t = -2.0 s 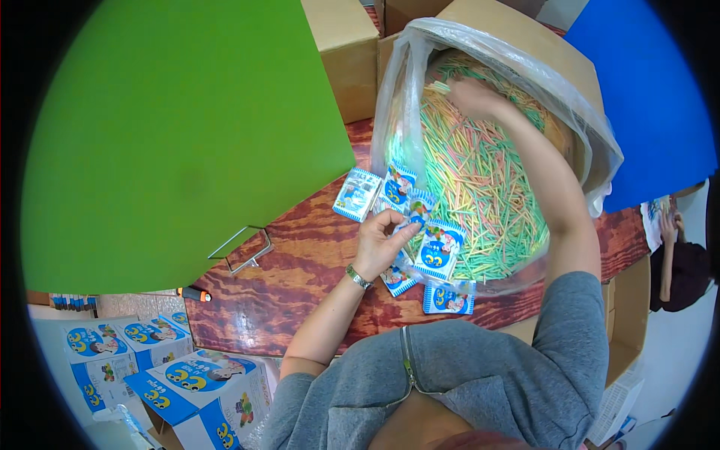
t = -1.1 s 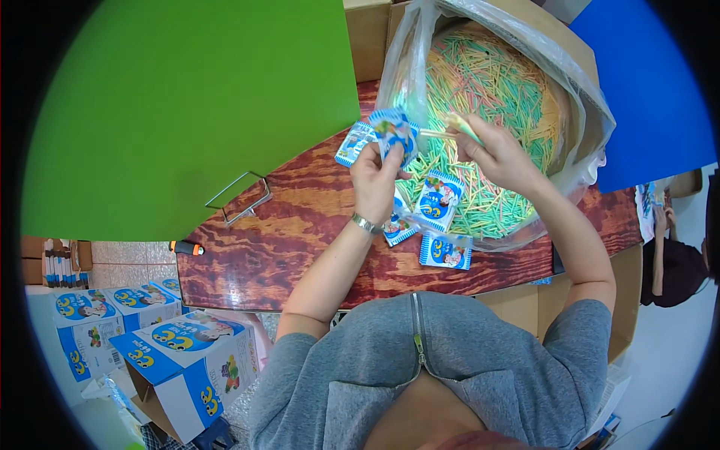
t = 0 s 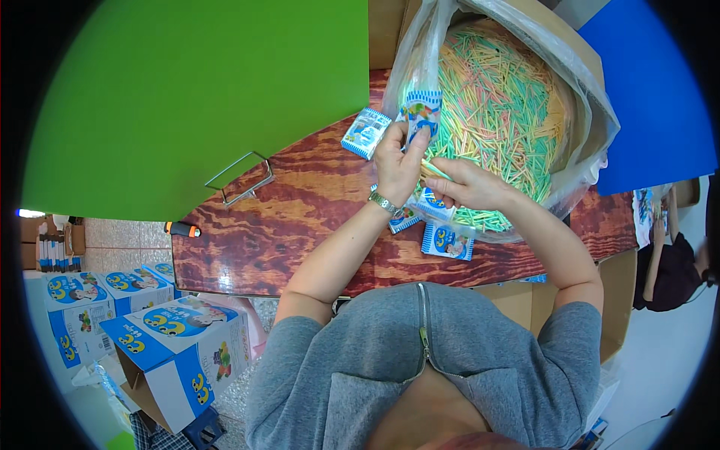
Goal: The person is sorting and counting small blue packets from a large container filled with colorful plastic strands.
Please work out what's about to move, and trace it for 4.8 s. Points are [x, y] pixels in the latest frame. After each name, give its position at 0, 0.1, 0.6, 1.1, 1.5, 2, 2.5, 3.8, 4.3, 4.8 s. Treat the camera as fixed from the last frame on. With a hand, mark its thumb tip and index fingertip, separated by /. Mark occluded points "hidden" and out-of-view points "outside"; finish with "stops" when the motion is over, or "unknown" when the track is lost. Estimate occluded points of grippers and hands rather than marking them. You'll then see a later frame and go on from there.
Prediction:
small blue and white packet: [422, 118] [420, 120] [418, 144] [418, 147] [421, 151] [420, 153] [427, 145] [406, 131] [411, 127] [411, 127]
small blue and white packet: [434, 201] [434, 201] [434, 201] [434, 201] [434, 201] [434, 201] [434, 201] [441, 188] [453, 173] [440, 141]
bunch of colorful thin straws: [434, 171] [438, 174] [458, 131] [452, 133] [456, 135] [452, 135] hidden hidden hidden hidden
left hand: [424, 132]/[418, 136] [422, 137]/[415, 140] [418, 153]/[408, 146] [415, 155]/[408, 148] [411, 158]/[410, 149] [406, 163]/[411, 149] [416, 155]/[416, 142] [412, 159]/[413, 144] [442, 169]/[437, 159] [432, 160]/[420, 161]
right hand: [429, 183]/[436, 185] [437, 183]/[445, 182] [462, 143]/[472, 130] [461, 148]/[472, 130] [463, 146]/[477, 135] [463, 147]/[486, 139] [459, 154]/[449, 121] [448, 175]/[459, 163] [463, 157]/[462, 148] [452, 84]/[448, 78]

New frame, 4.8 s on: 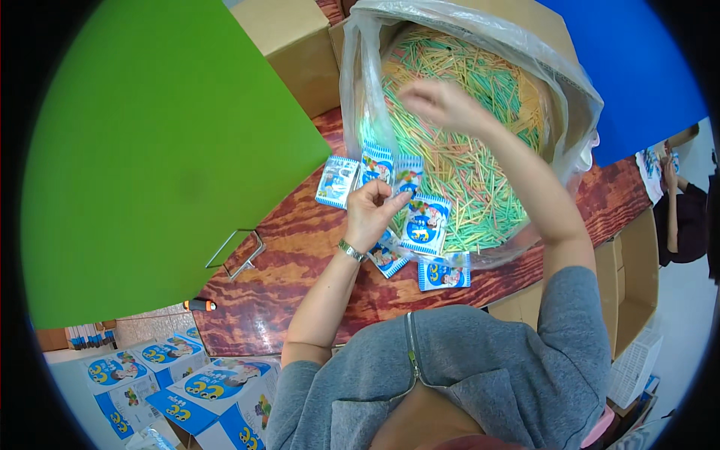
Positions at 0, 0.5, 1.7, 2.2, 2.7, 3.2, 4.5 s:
small blue and white packet: [408, 180] [397, 199] [387, 168] [431, 134] [427, 170] [400, 179] [379, 174]
bunch of yellow thin straws: hidden hidden [424, 78] [462, 151] [453, 133] [425, 167] hidden
left hand: [409, 196]/[397, 200] [396, 212]/[388, 212] [400, 184]/[397, 172] [437, 143]/[441, 140] [427, 179]/[430, 170] [397, 190]/[386, 186] [385, 202]/[382, 187]
right hand: [409, 109]/[405, 101] [398, 64]/[393, 61] [427, 82]/[431, 87] [450, 146]/[442, 153] [444, 136]/[436, 137] [440, 180]/[449, 165] [391, 168]/[391, 151]

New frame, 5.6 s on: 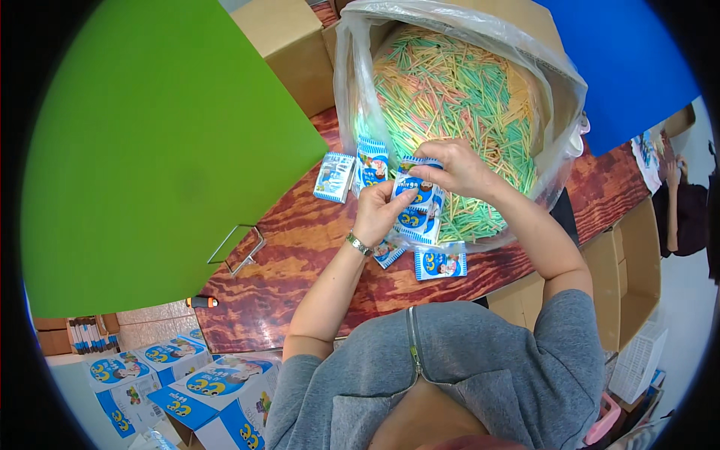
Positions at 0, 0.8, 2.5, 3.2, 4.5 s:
small blue and white packet: [417, 184] [390, 190] [379, 131] [399, 166] [391, 177]
bunch of yellow thin straws: hidden hidden [428, 99] [442, 132] hidden
left hand: [413, 192]/[414, 192] [389, 204]/[383, 204] [388, 147]/[387, 134] [399, 180]/[389, 183] [391, 189]/[390, 179]
right hand: [415, 174]/[419, 164] [387, 64]/[383, 60] [426, 110]/[423, 114] [437, 152]/[442, 151] [410, 181]/[360, 123]

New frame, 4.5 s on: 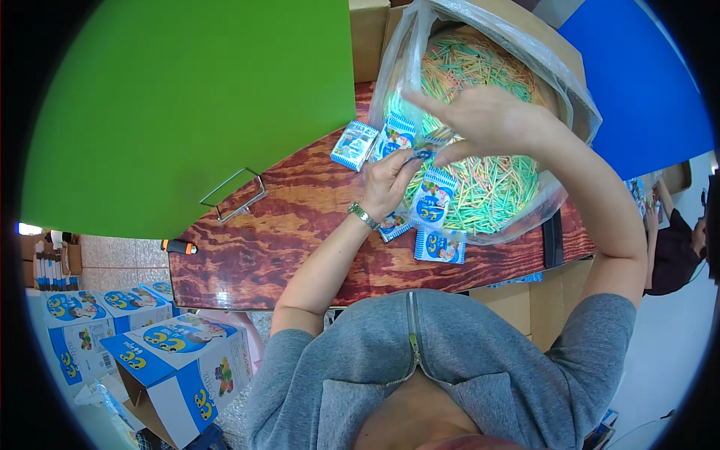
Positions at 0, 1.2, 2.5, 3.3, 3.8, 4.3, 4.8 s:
small blue and white packet: [424, 151] [398, 140] [399, 128] [399, 128] [399, 128] [399, 128] hidden
small blue and white packet: [433, 199] [433, 194] [421, 158] [418, 156] [424, 140] [416, 148] [398, 146]
bunch of pink thin straws: hidden hidden hidden hidden [458, 113] [428, 143] hidden
left hand: [417, 164]/[417, 155] [405, 173]/[404, 158] [414, 176]/[408, 174] [412, 174]/[405, 171] [415, 155]/[404, 149] [408, 157]/[407, 141] [385, 161]/[386, 150]
right hand: [447, 156]/[415, 93] [447, 177]/[450, 169] [436, 41]/[440, 36] [440, 42]/[445, 38] [463, 124]/[458, 114] [443, 147]/[443, 119] [412, 154]/[402, 129]

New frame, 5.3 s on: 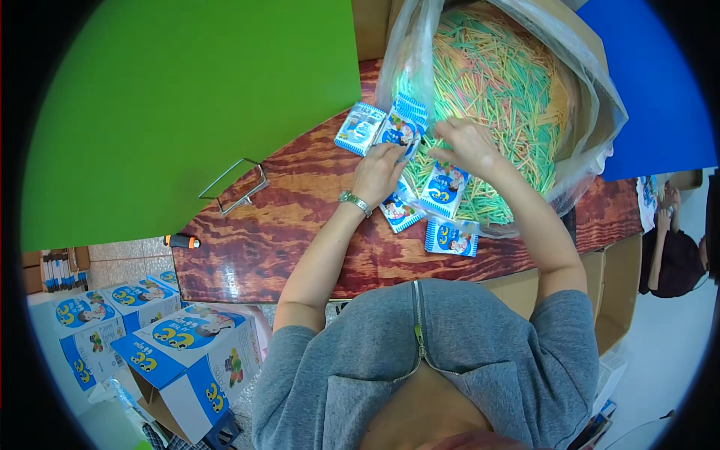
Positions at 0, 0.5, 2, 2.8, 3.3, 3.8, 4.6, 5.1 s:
small blue and white packet: [444, 188] [451, 174] [423, 127] [414, 117] [425, 122] [421, 138] [423, 144] [403, 136]
bunch of green and pink thin straws: hidden hidden hidden [467, 41] [457, 100] [453, 123] [449, 130] hidden
left hand: [403, 163]/[403, 150] [441, 167]/[440, 149] [420, 146]/[416, 143] [412, 136]/[408, 135] [418, 146]/[410, 139] [413, 148]/[408, 138] [410, 151]/[410, 141] [395, 148]/[397, 132]
right hand: [432, 149]/[439, 133] [466, 155]/[463, 147] [450, 22]/[456, 16] [474, 48]/[481, 52] [477, 103]/[484, 96] [480, 119]/[481, 110] [472, 134]/[476, 114] [419, 136]/[408, 113]

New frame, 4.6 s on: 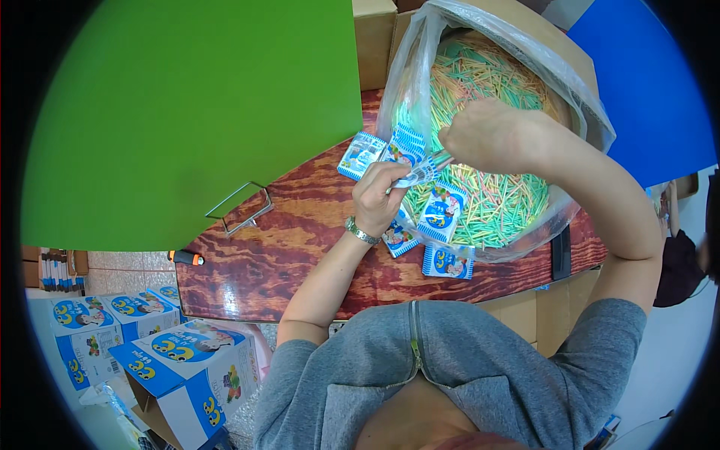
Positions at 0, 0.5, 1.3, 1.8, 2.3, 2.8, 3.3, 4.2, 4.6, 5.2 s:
small blue and white packet: [419, 173] [400, 166] [401, 158] [403, 146] [403, 146] [403, 146] [403, 146] [403, 146] hidden hidden
small blue and white packet: [442, 210] [442, 210] [441, 205] [446, 167] [432, 170] [423, 167] [425, 157] [421, 162] [399, 165] [401, 158]
bunch of green thin straws: hidden hidden hidden hidden hidden hidden [467, 95] [439, 153] hidden hidden
left hand: [407, 180]/[406, 170] [393, 177]/[394, 162] [412, 188]/[412, 170] [439, 178]/[433, 180] [425, 185]/[418, 185] [417, 183]/[413, 181] [418, 172]/[410, 170] [411, 173]/[410, 162] [384, 169]/[384, 158] [420, 190]/[419, 178]
right hand: [464, 163]/[467, 144] [415, 166]/[404, 144] [457, 190]/[458, 181] [446, 157]/[445, 147] [452, 47]/[458, 38] [442, 44]/[447, 37] [472, 102]/[475, 112] [450, 164]/[440, 132] [410, 163]/[400, 139] [454, 191]/[456, 182]

